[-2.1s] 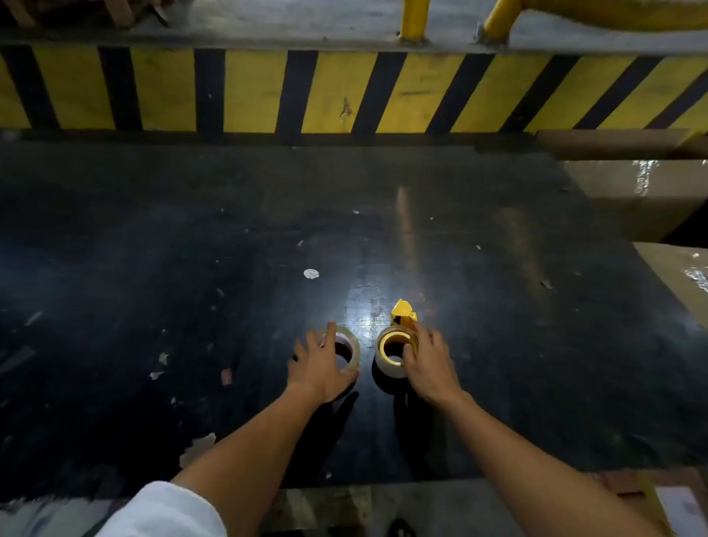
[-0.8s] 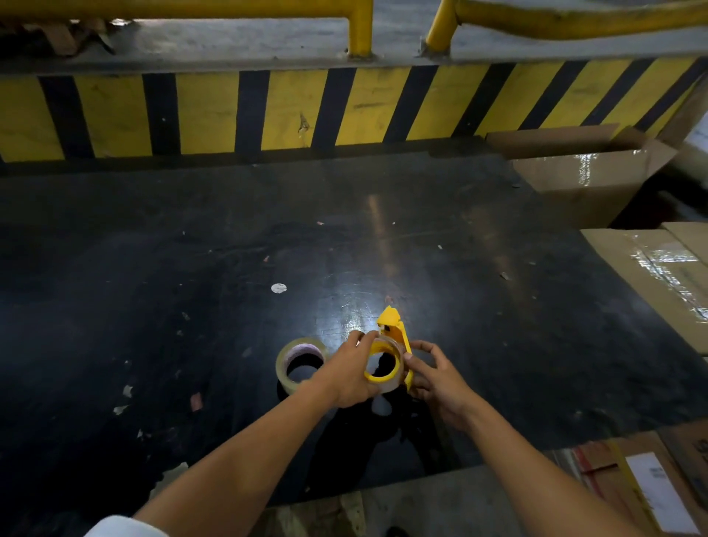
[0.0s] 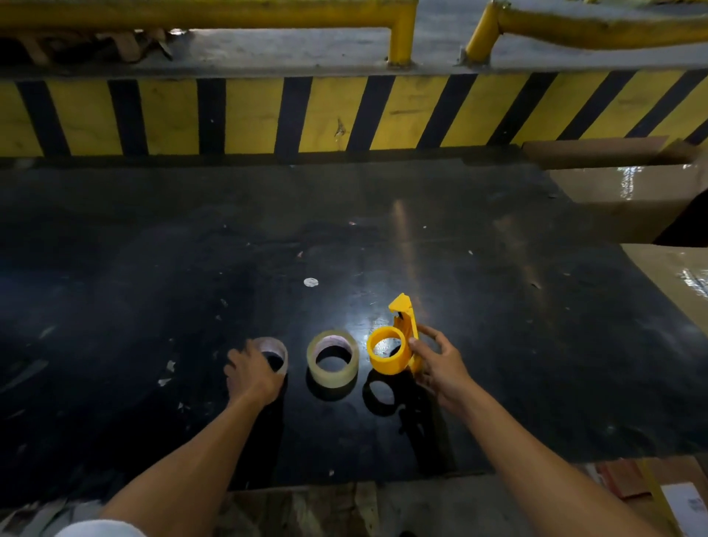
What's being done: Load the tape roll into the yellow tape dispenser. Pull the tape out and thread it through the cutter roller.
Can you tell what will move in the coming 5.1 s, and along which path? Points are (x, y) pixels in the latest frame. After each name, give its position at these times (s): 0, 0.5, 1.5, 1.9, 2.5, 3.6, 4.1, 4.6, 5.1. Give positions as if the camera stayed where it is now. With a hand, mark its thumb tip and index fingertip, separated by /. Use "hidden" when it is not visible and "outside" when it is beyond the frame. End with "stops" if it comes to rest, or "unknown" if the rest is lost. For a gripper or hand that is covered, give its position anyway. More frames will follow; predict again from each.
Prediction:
yellow tape dispenser: (400, 335) (402, 339) (411, 341) (409, 346) (405, 333) (423, 313) (423, 300) (432, 300) (408, 302)
full clear tape roll: (333, 358) (335, 360) (379, 343) (387, 350) (390, 345) (404, 329) (402, 303) (413, 301) (413, 323)
nearly empty tape roll: (269, 358) (263, 372) stops
left hand: (287, 369)/(247, 343) (342, 358)/(320, 314) (402, 362)/(384, 312) (411, 371)/(394, 316) (411, 372)/(391, 306) (411, 303)/(402, 304) (405, 289)/(387, 276) (424, 298)/(407, 273) (424, 334)/(403, 268)
right hand: (407, 340)/(413, 325) (408, 343)/(415, 329) (412, 349)/(418, 335) (415, 353)/(418, 339) (410, 346)/(413, 332) (431, 326)/(419, 317) (424, 312)/(419, 291) (427, 310)/(437, 282) (425, 321)/(428, 286)

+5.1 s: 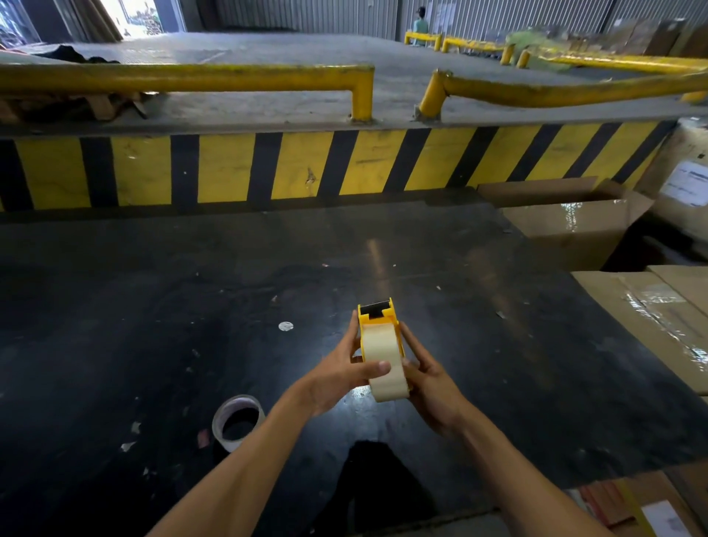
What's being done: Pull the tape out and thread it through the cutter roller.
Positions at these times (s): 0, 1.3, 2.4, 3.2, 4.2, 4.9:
yellow tape dispenser: (379, 341) (384, 358) (390, 371) (404, 358) (403, 366) (392, 338)
full clear tape roll: (384, 361) (392, 384) (395, 398) (410, 384) (404, 394) (374, 354)
left hand: (395, 372)/(372, 308) (404, 401)/(378, 322) (409, 423)/(387, 336) (418, 430)/(399, 338) (418, 403)/(395, 326) (350, 340)/(359, 320)
right hand: (397, 358)/(397, 323) (397, 305)/(402, 320) (403, 317)/(399, 320) (419, 286)/(423, 292) (412, 300)/(414, 306) (413, 350)/(386, 350)

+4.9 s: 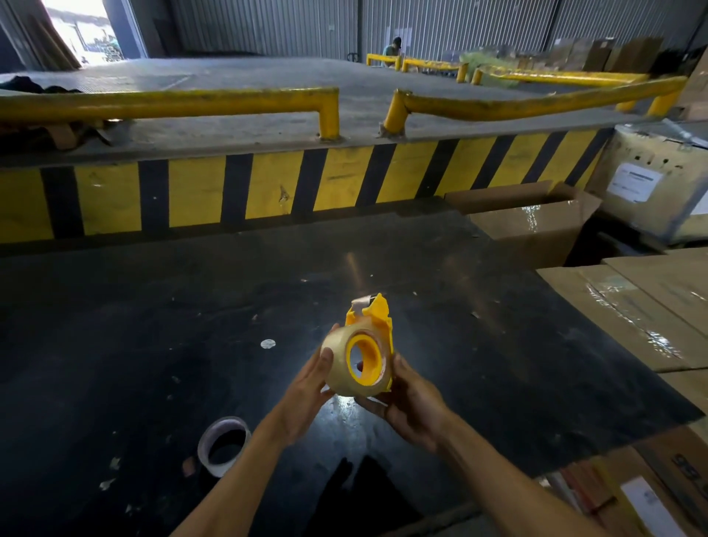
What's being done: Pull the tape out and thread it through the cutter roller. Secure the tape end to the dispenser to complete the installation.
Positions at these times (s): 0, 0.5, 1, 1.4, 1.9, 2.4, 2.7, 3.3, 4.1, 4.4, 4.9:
yellow tape dispenser: (372, 343) (369, 330) (356, 339) (369, 357) (374, 360) (379, 362) (375, 370) (366, 349) (377, 368) (373, 391) (347, 389)
full clear tape roll: (356, 360) (347, 347) (336, 347) hidden hidden hidden hidden (358, 385) (366, 392) (360, 410) (343, 405)
left hand: (332, 347)/(340, 328) (361, 336)/(361, 302) (343, 344)/(339, 301) (355, 361)/(353, 322) (362, 360)/(358, 320) (375, 353)/(364, 315) (371, 359)/(359, 327) (359, 349)/(347, 312) (362, 383)/(361, 335) (373, 437)/(344, 369) (364, 422)/(336, 383)
right hand: (393, 353)/(368, 355) (366, 351)/(378, 334) (370, 359)/(372, 343) (374, 302)/(372, 306) (387, 300)/(385, 301) (385, 298)/(385, 301) (383, 318)/(380, 324) (374, 339)/(372, 323) (369, 381)/(379, 349) (374, 400)/(379, 376) (359, 395)/(352, 373)

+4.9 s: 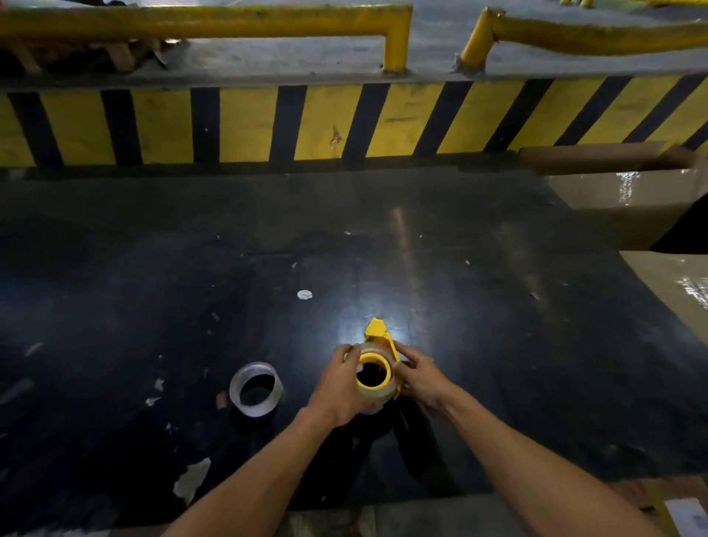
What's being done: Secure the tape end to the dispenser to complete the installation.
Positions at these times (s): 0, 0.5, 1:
left hand: (393, 396)/(369, 350) (380, 399)/(370, 356) (365, 380)/(359, 354)

